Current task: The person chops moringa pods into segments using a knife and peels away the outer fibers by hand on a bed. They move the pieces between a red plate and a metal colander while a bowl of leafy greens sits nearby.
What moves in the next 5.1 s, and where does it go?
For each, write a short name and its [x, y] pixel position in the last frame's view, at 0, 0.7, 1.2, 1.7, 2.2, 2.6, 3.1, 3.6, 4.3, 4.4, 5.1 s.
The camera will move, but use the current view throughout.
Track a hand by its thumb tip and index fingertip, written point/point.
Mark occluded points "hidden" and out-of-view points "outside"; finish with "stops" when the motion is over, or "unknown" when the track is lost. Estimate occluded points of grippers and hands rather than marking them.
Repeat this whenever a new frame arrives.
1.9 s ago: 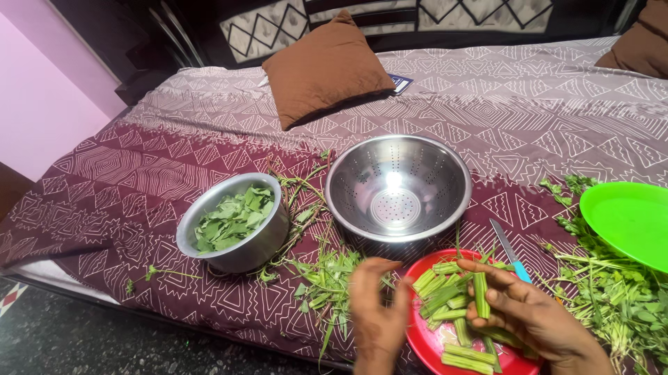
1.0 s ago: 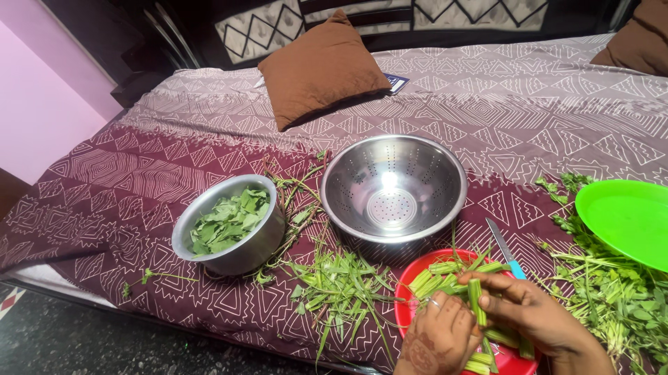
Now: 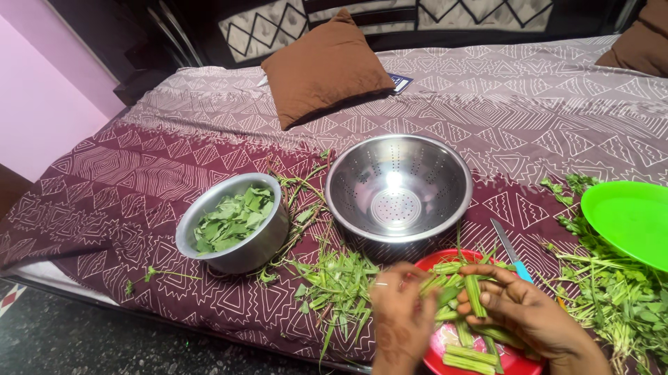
moringa pod segment: [475, 296] [480, 288] [482, 299] [494, 329] [453, 332] stops
moringa pod segment: hidden hidden hidden hidden [444, 299] [448, 298] [472, 308] [487, 332] [532, 265] [543, 267] [498, 312]
left hand: [434, 295]/[429, 283] [472, 317]/[475, 298] [480, 328]/[474, 312] [359, 273]/[358, 275] [396, 277]/[391, 271] [439, 307]/[438, 287] [467, 306]/[459, 288] [467, 310]/[462, 300] [464, 338]/[470, 332] [423, 320]/[429, 312] [486, 310]/[475, 293]
right hand: [479, 292]/[464, 274] [486, 288]/[474, 266] [485, 300]/[466, 276] [498, 334]/[471, 306] [495, 299]/[476, 262] [458, 299]/[459, 281] [480, 296]/[467, 275] [481, 313]/[469, 302] [560, 256]/[542, 247] [574, 254]/[554, 247] [509, 299]/[493, 285]

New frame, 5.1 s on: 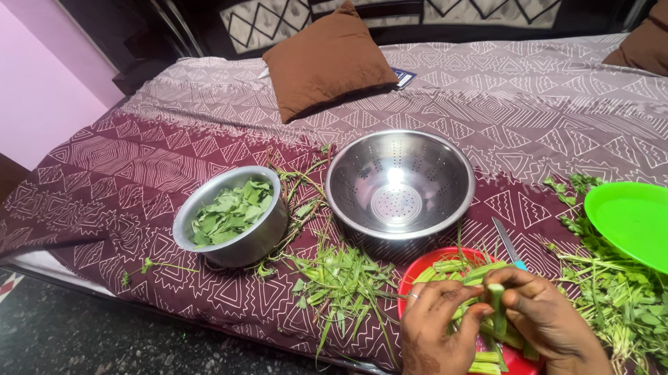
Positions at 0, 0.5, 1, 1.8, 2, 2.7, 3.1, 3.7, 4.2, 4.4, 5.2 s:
moringa pod segment: [498, 309] [491, 324] [489, 311] [510, 283] [508, 286] [480, 293] [481, 315] [493, 343] [502, 277] [496, 277] [529, 272]
left hand: [488, 308]/[477, 291] [472, 305]/[465, 296] [468, 311]/[469, 294] [470, 315]/[470, 304] [486, 318]/[494, 301] [484, 330]/[479, 315] [471, 335]/[464, 328] [376, 277]/[368, 279] [364, 270]/[339, 255] [439, 289]/[441, 284] [412, 290]/[418, 293]
right hand: [510, 297]/[494, 283] [494, 312]/[481, 298] [489, 291]/[478, 275] [531, 266]/[511, 259] [527, 268]/[504, 261] [483, 296]/[463, 277] [483, 310]/[466, 296] [495, 339]/[478, 326] [508, 266]/[487, 251] [507, 269]/[488, 247] [543, 257]/[530, 240]

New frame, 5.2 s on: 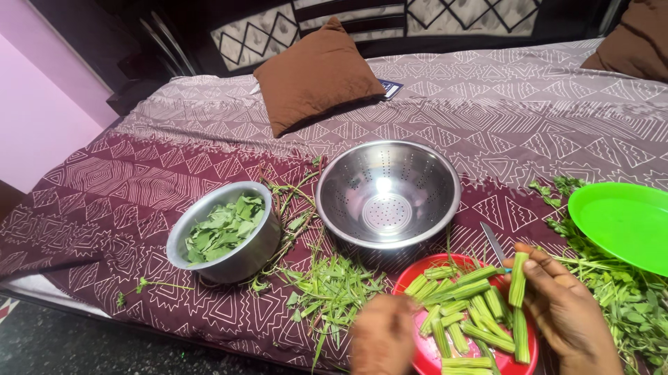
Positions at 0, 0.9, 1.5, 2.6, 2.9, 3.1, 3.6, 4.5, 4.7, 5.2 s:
moringa pod segment: [518, 279] [455, 325] stops
moringa pod segment: [466, 291] [466, 291] [466, 291] [529, 254] [497, 266] [483, 271] [461, 281] [454, 333] [481, 340] [480, 290]
left hand: [404, 301]/[410, 304] [431, 303]/[423, 269] [451, 306]/[444, 286] [381, 307]/[385, 298] [338, 290]/[320, 259] [344, 277]/[317, 255] [456, 309]/[458, 287] [390, 296]/[398, 287] [319, 291]/[326, 279] [343, 282]/[338, 266]
right hand: [531, 263]/[518, 247] [493, 280]/[479, 262] [483, 301]/[472, 275] [541, 256]/[517, 248] [506, 270]/[489, 253] [495, 270]/[475, 255] [466, 282]/[454, 259] [466, 336]/[442, 310] [492, 338]/[465, 301] [487, 277]/[455, 258]

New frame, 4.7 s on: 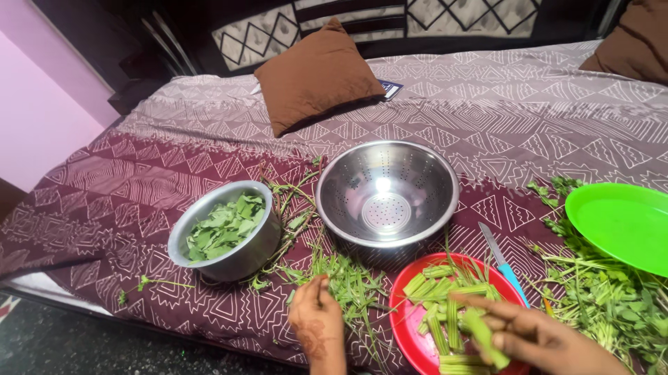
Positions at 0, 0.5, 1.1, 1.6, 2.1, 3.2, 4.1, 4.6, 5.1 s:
moringa pod segment: [484, 340] [484, 290] [483, 287] [472, 304] [494, 291] [340, 268] stops
moringa pod segment: hidden hidden hidden hidden hidden [473, 284] [479, 309] [478, 314] [489, 288]
left hand: [322, 289]/[329, 277] [346, 280]/[341, 265] [484, 321]/[482, 303] [462, 312]/[452, 305] [349, 284]/[350, 274] [454, 307]/[457, 274] [457, 309]/[462, 290] [460, 317]/[467, 304] [470, 322]/[477, 316]
right hand: [495, 338]/[468, 301] [491, 278]/[458, 258] [493, 269]/[473, 260] [474, 287]/[453, 279] [509, 272]/[500, 268] [490, 295]/[489, 272] [483, 322]/[474, 303] [483, 326]/[468, 309] [500, 290]/[479, 279]

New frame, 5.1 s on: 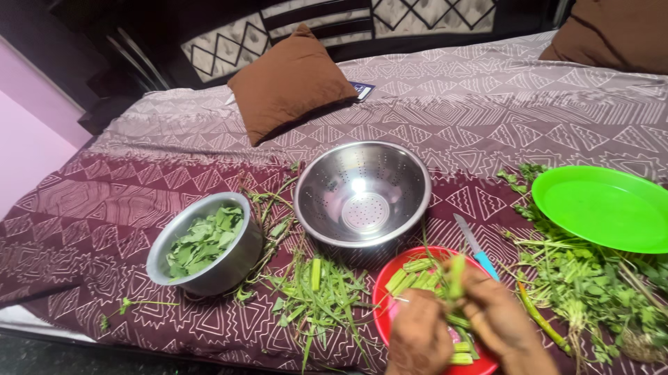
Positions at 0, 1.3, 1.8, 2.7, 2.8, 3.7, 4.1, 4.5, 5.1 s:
moringa pod segment: [456, 278] [456, 286] [449, 288] [439, 308] [440, 303] [447, 291] [439, 318] [440, 308] [430, 298]
left hand: [438, 313]/[444, 306] [449, 321]/[449, 297] [436, 311]/[433, 286] [342, 283]/[341, 267] [346, 278]/[343, 260] [446, 323]/[442, 304] [395, 297]/[391, 296] [330, 288]/[332, 275] [425, 298]/[419, 280]
right hand: [468, 279]/[449, 269] [468, 286]/[448, 264] [456, 290]/[444, 281] [445, 312]/[425, 279] [444, 304]/[428, 276] [456, 302]/[447, 268] [448, 327]/[422, 299] [447, 310]/[427, 280] [432, 312]/[425, 284]

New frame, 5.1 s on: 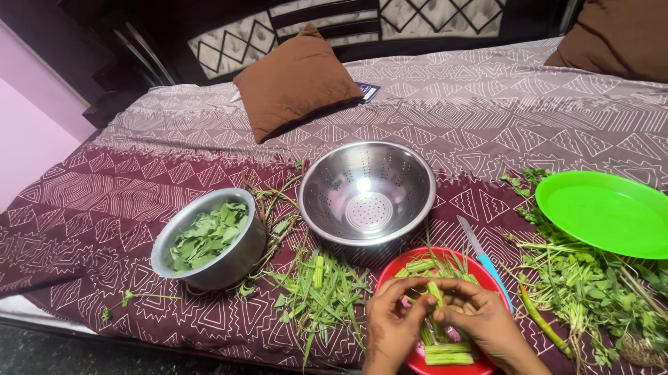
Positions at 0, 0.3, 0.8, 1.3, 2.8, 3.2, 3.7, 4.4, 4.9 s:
moringa pod segment: [436, 298] [435, 308] [443, 307] [444, 309] [441, 313] [441, 313] hidden hidden hidden
moringa pod segment: hidden hidden hidden hidden [473, 290] [480, 282] [473, 278] [454, 306] [442, 309]
left hand: [432, 298]/[426, 280] [432, 299]/[426, 286] [431, 298]/[425, 288] [428, 305]/[430, 292] [378, 283]/[371, 270] [429, 295]/[428, 281] [444, 294]/[450, 265] [429, 302]/[432, 285] [424, 295]/[424, 293]
right hand: [437, 312]/[431, 284] [443, 305]/[431, 293] [450, 305]/[433, 291] [449, 305]/[434, 294] [481, 292]/[495, 290] [482, 289]/[492, 277] [492, 293]/[492, 273] [462, 316]/[455, 302] [443, 315]/[436, 325]

